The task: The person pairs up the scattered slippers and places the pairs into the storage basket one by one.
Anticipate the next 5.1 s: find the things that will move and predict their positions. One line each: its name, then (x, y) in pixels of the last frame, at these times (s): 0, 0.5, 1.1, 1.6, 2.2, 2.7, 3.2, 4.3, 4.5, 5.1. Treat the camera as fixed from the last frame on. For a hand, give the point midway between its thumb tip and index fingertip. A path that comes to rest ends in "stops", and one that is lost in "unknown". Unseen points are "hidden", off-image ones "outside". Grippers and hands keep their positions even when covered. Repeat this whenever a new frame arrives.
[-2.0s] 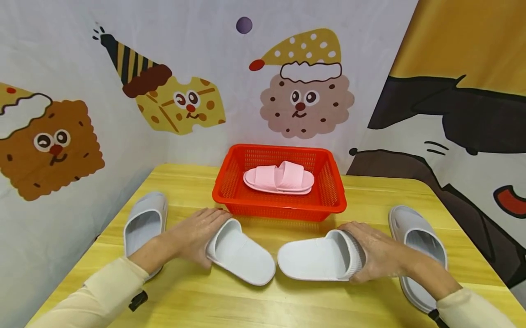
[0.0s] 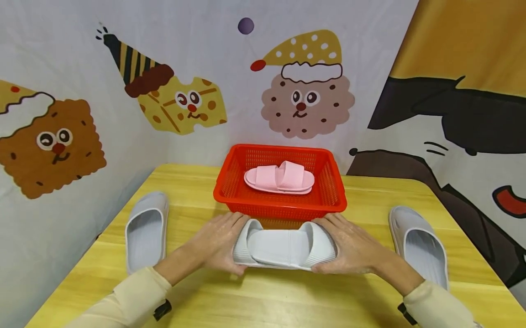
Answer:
white ribbed slipper: (251, 247) (257, 249) (259, 250) (261, 250) (261, 250) (262, 249) (263, 249) (264, 251) stops
left hand: (250, 244) (258, 248) (260, 250) (263, 250) (264, 250) (267, 251) (268, 251) (271, 252) stops
right hand: (312, 247) (306, 248) (302, 251) (302, 250) (300, 249) (296, 248) (294, 246) (290, 248) stops

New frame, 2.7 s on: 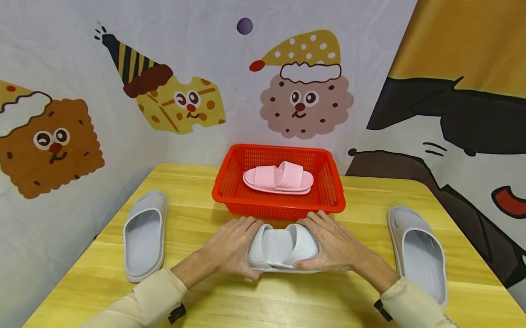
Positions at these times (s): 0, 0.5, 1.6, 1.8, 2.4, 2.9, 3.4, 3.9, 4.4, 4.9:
white ribbed slipper: (261, 250) (261, 250) (263, 251) (263, 252) (266, 251) (267, 252) (263, 250) (261, 250) (257, 248) (247, 248)
white ribbed slipper: (293, 248) (292, 248) (292, 248) (292, 249) (292, 249) (292, 250) (292, 245) (290, 244) (287, 244) (278, 243)
left hand: (265, 251) (267, 251) (269, 253) (269, 253) (271, 254) (273, 253) (270, 250) (266, 249) (257, 248) (247, 249)
right hand: (295, 248) (292, 247) (288, 248) (288, 250) (288, 250) (288, 250) (290, 243) (291, 241) (310, 213) (332, 197)

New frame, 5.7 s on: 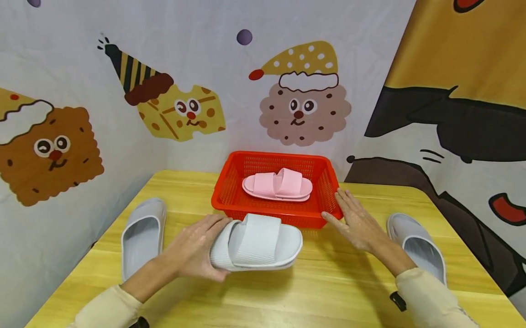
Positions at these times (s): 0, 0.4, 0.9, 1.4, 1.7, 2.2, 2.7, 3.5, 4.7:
white ribbed slipper: (230, 247) (230, 236) (233, 219) (239, 204) (242, 200) (250, 193) (257, 186) (263, 190) (271, 198)
white ribbed slipper: (264, 241) (265, 230) (267, 210) (272, 196) (275, 193) (281, 187) (286, 180) (288, 185) (292, 198)
left hand: (232, 248) (234, 236) (237, 217) (242, 203) (246, 201) (253, 193) (259, 185) (265, 188) (268, 195)

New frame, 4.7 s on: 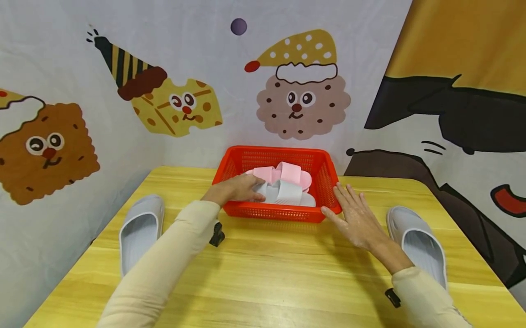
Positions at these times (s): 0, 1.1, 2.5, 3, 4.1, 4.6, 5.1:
gray closed-toe slipper: (141, 234) (141, 234) (141, 234) (141, 234) (145, 242) (144, 241) (152, 241)
gray closed-toe slipper: (419, 251) (419, 251) (419, 251) (419, 251) (417, 258) (417, 258) (409, 258)
left hand: (266, 190) (261, 188) (230, 216) (204, 211) (158, 213) stops
right hand: (331, 199) (330, 196) (347, 222) (376, 219) (401, 225) (401, 226) (396, 227)

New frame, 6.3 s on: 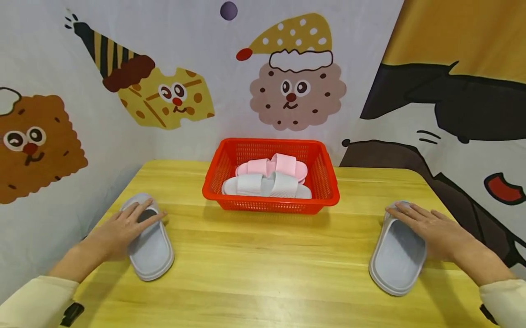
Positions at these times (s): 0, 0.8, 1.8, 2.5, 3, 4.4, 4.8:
gray closed-toe slipper: (147, 237) (147, 237) (153, 237) (154, 236) (159, 239) (178, 240) (188, 241)
gray closed-toe slipper: (399, 248) (401, 249) (395, 246) (391, 241) (390, 242) (371, 240) (362, 240)
left hand: (148, 233) (148, 238) (154, 237) (149, 230) (152, 233) (169, 239) (178, 237)
right hand: (402, 238) (411, 240) (402, 240) (398, 238) (396, 240) (385, 236) (378, 236)

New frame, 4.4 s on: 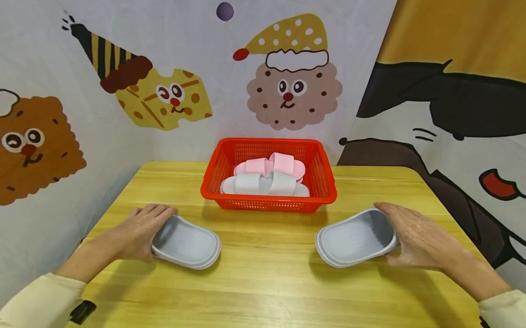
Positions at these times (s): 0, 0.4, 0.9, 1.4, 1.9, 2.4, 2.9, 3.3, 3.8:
gray closed-toe slipper: (177, 240) (187, 240) (200, 242) (212, 243) (223, 242) (232, 243) (237, 244) (241, 243) (245, 245)
gray closed-toe slipper: (367, 237) (359, 236) (349, 238) (341, 237) (332, 232) (326, 233) (315, 234) (311, 234) (301, 238)
left hand: (168, 239) (177, 237) (187, 240) (198, 241) (209, 240) (219, 241) (224, 241) (230, 240) (241, 244)
right hand: (382, 232) (375, 233) (368, 236) (358, 235) (353, 232) (346, 233) (335, 234) (331, 234) (321, 237)

